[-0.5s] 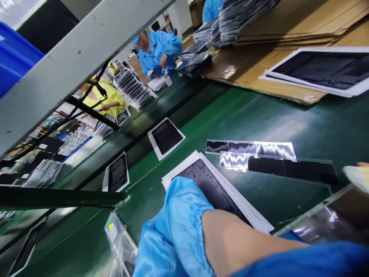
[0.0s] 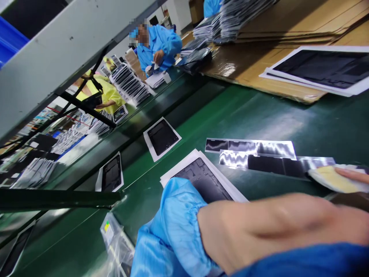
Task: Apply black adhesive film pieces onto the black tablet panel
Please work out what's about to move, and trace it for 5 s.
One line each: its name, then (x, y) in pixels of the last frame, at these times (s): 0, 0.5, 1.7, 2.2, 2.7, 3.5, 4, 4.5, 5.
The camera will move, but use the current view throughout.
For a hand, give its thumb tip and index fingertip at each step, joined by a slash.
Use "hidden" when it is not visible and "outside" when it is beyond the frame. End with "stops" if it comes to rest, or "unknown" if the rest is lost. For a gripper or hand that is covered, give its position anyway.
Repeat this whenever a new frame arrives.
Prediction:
yellow and white wiping pad: hidden (337, 168) hidden (288, 168) (288, 169) hidden hidden (231, 156) (197, 165)
clear backing strip for black film: (277, 165) (275, 160) hidden (253, 162) (254, 163) (252, 159) (250, 156) stops
black adhesive film piece: hidden hidden hidden hidden (271, 162) (258, 172) (190, 171) (189, 174) (187, 174)

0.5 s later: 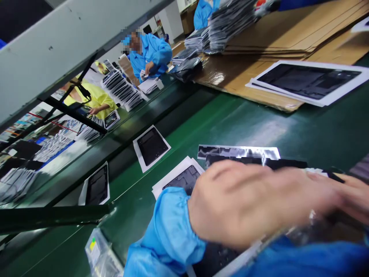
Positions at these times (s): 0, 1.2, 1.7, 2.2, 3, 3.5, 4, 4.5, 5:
yellow and white wiping pad: (320, 174) hidden (277, 174) (276, 175) hidden hidden (223, 164) (190, 172) (190, 173)
clear backing strip for black film: (265, 164) hidden (245, 166) (246, 168) (243, 164) stops
black adhesive film piece: hidden hidden hidden (260, 169) (248, 180) (183, 180) (183, 182) stops

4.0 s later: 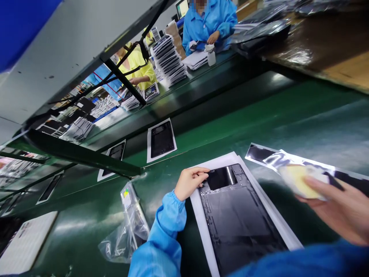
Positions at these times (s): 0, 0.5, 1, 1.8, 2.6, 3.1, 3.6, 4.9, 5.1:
yellow and white wiping pad: (303, 180) (240, 172) (239, 173) (237, 175) (236, 175) (236, 175) (237, 175) (257, 174) (260, 171)
left hand: (206, 176)/(209, 171) (208, 176)/(211, 172) (208, 176)/(211, 172) (210, 177)/(211, 173) (210, 178)/(212, 173) (213, 179)/(210, 174) (209, 187)/(212, 178) (224, 190)/(233, 184) (236, 194)/(240, 184)
right hand: (296, 178)/(285, 170) (240, 172)/(235, 163) (239, 173)/(234, 164) (236, 175)/(232, 169) (235, 175)/(231, 168) (235, 175)/(231, 168) (236, 175)/(232, 168) (260, 173)/(257, 163) (261, 171)/(258, 161)

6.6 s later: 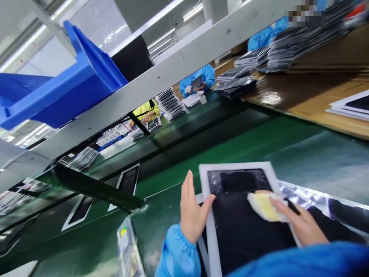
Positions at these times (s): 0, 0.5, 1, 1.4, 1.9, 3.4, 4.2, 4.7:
yellow and white wiping pad: (268, 206) (321, 236) outside outside outside (252, 209) (232, 204) (232, 204)
black tablet panel on white sheet: (249, 223) (201, 162) (176, 160) (171, 164) stops
clear backing strip for black film: (317, 212) (317, 212) (317, 212) (313, 226) (310, 228) hidden (273, 215) (273, 215)
black adhesive film piece: (239, 182) (196, 143) hidden hidden hidden hidden hidden hidden
black adhesive film piece: hidden hidden hidden hidden (345, 251) (223, 205) (218, 206) (218, 207)
left hand: (212, 196)/(195, 174) (185, 169)/(187, 169) (199, 160)/(199, 157) (318, 243)/(320, 217) (347, 246)/(341, 224) (209, 204)/(210, 199) (206, 207)/(209, 203) (206, 207)/(209, 203)

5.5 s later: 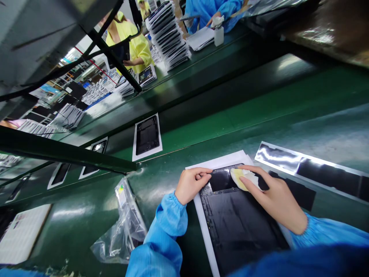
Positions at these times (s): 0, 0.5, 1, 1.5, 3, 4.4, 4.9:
yellow and white wiping pad: (244, 179) (242, 179) (241, 180) (241, 180) (247, 179) (302, 175) (317, 211)
black tablet panel on white sheet: (240, 219) (240, 219) (240, 219) (240, 219) (240, 219) (279, 189) (192, 123)
black adhesive film piece: (224, 179) (223, 180) (223, 181) (222, 180) (227, 183) (285, 138) (186, 104)
left hand: (209, 176)/(211, 172) (211, 177)/(212, 172) (210, 178)/(211, 174) (212, 178)/(212, 174) (205, 193)/(218, 190) (223, 172)/(214, 149) (177, 124)/(176, 124)
right hand: (244, 181)/(239, 169) (244, 182)/(238, 171) (243, 183)/(239, 171) (243, 183)/(239, 172) (242, 181)/(236, 170) (315, 170)/(296, 155) unknown

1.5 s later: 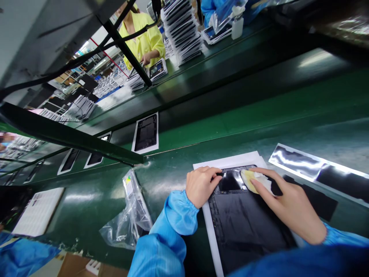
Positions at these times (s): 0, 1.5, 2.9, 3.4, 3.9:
yellow and white wiping pad: (254, 181) (261, 181) (328, 182) (341, 222) (352, 259)
black tablet panel on white sheet: (248, 219) (248, 219) (295, 192) (203, 119) (202, 121)
black adhesive film piece: (233, 180) (238, 183) (313, 140) (199, 99) hidden
left hand: (221, 177)/(221, 172) (213, 191)/(227, 190) (235, 171)/(227, 147) (188, 119)/(186, 120) (287, 177)/(292, 165)
right hand: (257, 184)/(252, 173) (256, 182)/(249, 171) (347, 177)/(322, 160) unknown

